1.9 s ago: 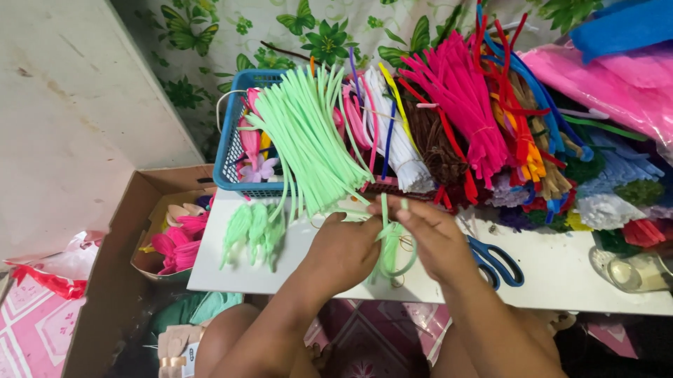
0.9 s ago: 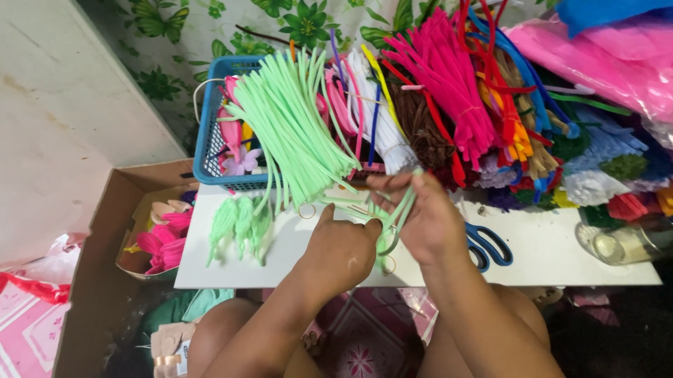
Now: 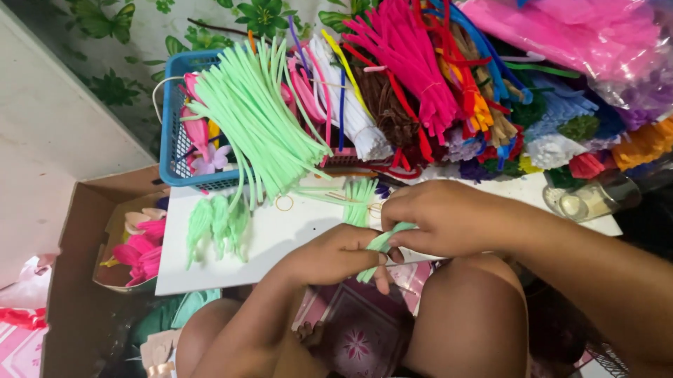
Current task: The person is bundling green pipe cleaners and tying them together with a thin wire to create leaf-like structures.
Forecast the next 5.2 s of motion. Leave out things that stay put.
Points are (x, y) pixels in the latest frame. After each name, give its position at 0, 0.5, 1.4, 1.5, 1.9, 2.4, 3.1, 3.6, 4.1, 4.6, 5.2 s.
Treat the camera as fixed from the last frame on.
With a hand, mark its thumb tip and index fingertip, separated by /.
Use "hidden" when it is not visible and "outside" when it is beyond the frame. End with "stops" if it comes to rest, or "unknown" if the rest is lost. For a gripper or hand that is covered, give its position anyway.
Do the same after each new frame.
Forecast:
mint green pipe cleaner leaf bundle: (381, 247) (379, 252) (363, 247) (366, 248) (362, 243) (372, 218) (365, 206) (310, 177) (315, 172) (334, 183) (338, 195)
thin wooden skewer: (355, 202) (355, 202) (355, 202) (355, 202) (355, 202) hidden hidden (381, 209) (354, 198) (302, 178) (323, 180)
left hand: (382, 258)/(379, 279) (381, 247)/(378, 255) (378, 230)/(378, 236) (379, 231)/(380, 237) (373, 235)/(377, 239) (369, 216)/(366, 222) (363, 214)/(364, 210) (305, 182)/(302, 183) (312, 178)/(311, 180) (335, 188)/(330, 186) (337, 190)/(334, 194)
right hand: (398, 242)/(396, 233) (394, 234)/(406, 234) (383, 230)/(394, 227) (387, 228)/(393, 228) (392, 229)/(397, 226) (385, 216)/(394, 234) (372, 202)/(380, 205) (407, 217)/(410, 217) (532, 237)/(520, 229) (373, 181)/(362, 176) (357, 183)/(349, 176)

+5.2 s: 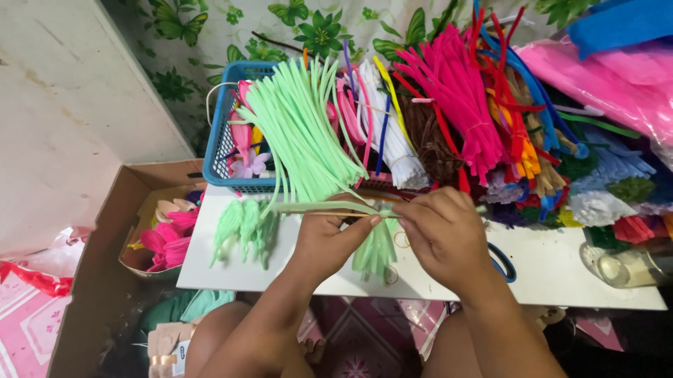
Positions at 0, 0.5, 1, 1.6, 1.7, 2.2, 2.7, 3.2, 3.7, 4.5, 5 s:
mint green pipe cleaner leaf bundle: (379, 226) (390, 244) (380, 229) (381, 234) (380, 241) (378, 246) (376, 245) (374, 240) (379, 242) (388, 234) (390, 234)
thin wooden skewer: (376, 215) (401, 242) (381, 213) (386, 222) (387, 236) (391, 238) (383, 230) (382, 231) (385, 230) (387, 217) (383, 218)
left hand: (378, 219)/(375, 223) (390, 243)/(387, 241) (373, 212)/(368, 216) (375, 216)/(368, 224) (373, 226)/(364, 233) (375, 227)/(367, 235) (366, 224)/(361, 229) (363, 219)/(358, 226) (370, 221)/(361, 228) (385, 218)/(382, 226) (377, 215)/(370, 221)
right hand: (401, 217)/(394, 208) (406, 233)/(405, 226) (401, 238)/(393, 230) (389, 236)/(388, 232) (401, 223)/(399, 223) (396, 230)/(392, 234) (394, 231)/(394, 234) (392, 226)/(390, 230) (401, 224)/(399, 229) (416, 235)/(413, 234) (490, 189)/(475, 180)

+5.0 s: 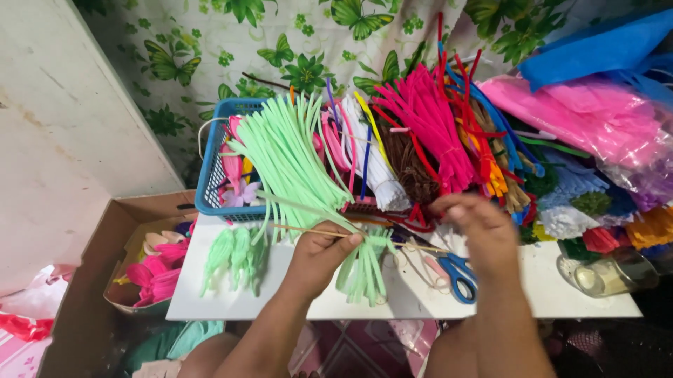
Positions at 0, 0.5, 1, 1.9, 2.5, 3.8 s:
mint green pipe cleaner leaf bundle: (370, 253) (368, 250) (372, 247) (388, 256) (393, 269) (379, 266)
thin wooden skewer: (363, 238) (356, 227) (351, 226) (368, 234) hidden hidden
left hand: (357, 236)/(352, 241) (352, 250)/(341, 238) (356, 242)/(353, 248) (368, 254)/(374, 249) (365, 260)/(370, 262) (356, 263)/(359, 266)
right hand: (456, 207)/(442, 200) (388, 240)/(375, 228) (388, 241)/(375, 230) (398, 241)/(388, 240) (405, 254)/(394, 259) (395, 258)/(386, 252)

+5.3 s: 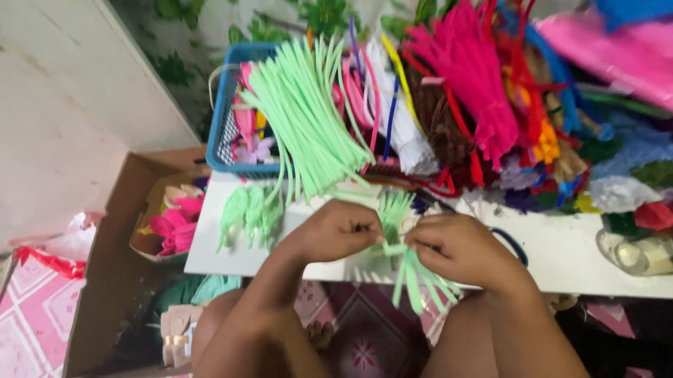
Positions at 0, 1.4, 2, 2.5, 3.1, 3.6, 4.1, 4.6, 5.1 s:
mint green pipe cleaner leaf bundle: (410, 265) (406, 207) (384, 237) (325, 204) (393, 224) (386, 232) (368, 203) (391, 221) (456, 198)
thin wooden skewer: hidden (370, 210) (370, 212) (423, 214) (430, 212) stops
left hand: (375, 238)/(373, 241) (372, 215)/(371, 211) (383, 223)/(384, 213) (323, 183)/(322, 174) (381, 227)/(381, 225) (377, 226)/(376, 225) (338, 195)/(340, 193) (375, 219)/(376, 209) (363, 221)/(365, 232)
right hand: (414, 247)/(414, 249) (404, 235)/(402, 234) (409, 225)/(406, 219) (446, 218)/(441, 212) (385, 240)/(387, 246) (409, 220)/(406, 199) (437, 218)/(437, 227) (407, 225)/(400, 218) (489, 190)/(484, 194)

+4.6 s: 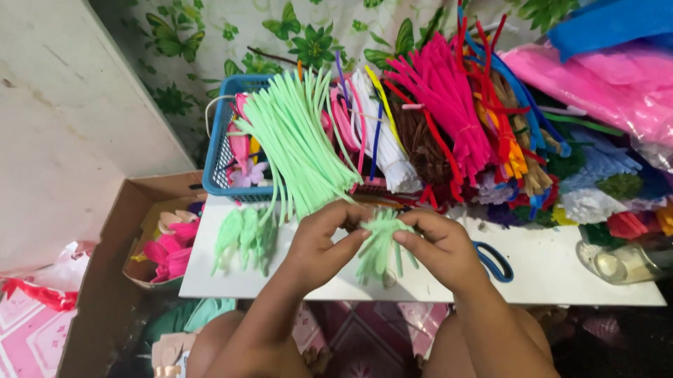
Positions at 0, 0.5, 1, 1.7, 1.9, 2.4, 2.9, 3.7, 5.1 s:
mint green pipe cleaner leaf bundle: (384, 233) (443, 211) (397, 239) (392, 236) (391, 235) (381, 245) (376, 245) (379, 279) (388, 278)
left hand: (369, 231)/(370, 222) (358, 233)/(360, 243) (384, 251)/(382, 246) (378, 241)/(366, 251) (379, 242)/(370, 252) (396, 260)/(413, 255) (367, 260)/(374, 223) (402, 276)/(391, 284) (401, 267)/(403, 272)
right hand: (399, 238)/(392, 231) (473, 204)/(469, 207) (405, 238)/(408, 243) (383, 266)/(375, 258) (370, 272)/(362, 251) (367, 287)/(359, 290) (387, 264)/(396, 269) (410, 262)/(386, 244) (409, 261)/(409, 257)

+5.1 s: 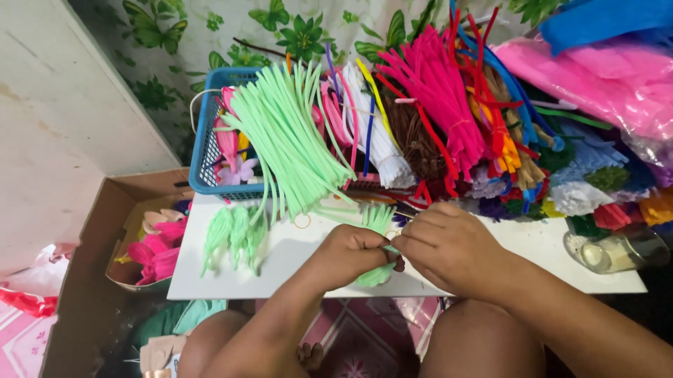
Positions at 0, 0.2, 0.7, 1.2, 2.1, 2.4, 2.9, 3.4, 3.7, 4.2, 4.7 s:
mint green pipe cleaner leaf bundle: (379, 268) (382, 261) (395, 289) (404, 251) (397, 245) (396, 251) (388, 248) (381, 216) (378, 215) (378, 240) (375, 241)
left hand: (391, 256)/(393, 261) (394, 248)/(395, 256) (394, 280)/(404, 284) (389, 263)/(392, 260) (387, 251)/(382, 259) (393, 257)/(397, 262) (386, 251)/(372, 264) (387, 230)/(374, 178) (383, 231)/(386, 223) (374, 247)/(372, 252) (384, 243)/(386, 246)
right hand: (400, 250)/(399, 246) (419, 243)/(418, 235) (396, 258)/(395, 254) (420, 272)/(420, 270) (408, 251)/(414, 247) (404, 243)/(405, 245) (398, 240)/(416, 237) (411, 236)/(415, 250) (387, 248)/(394, 250) (383, 219)/(379, 218) (391, 224)/(385, 219)

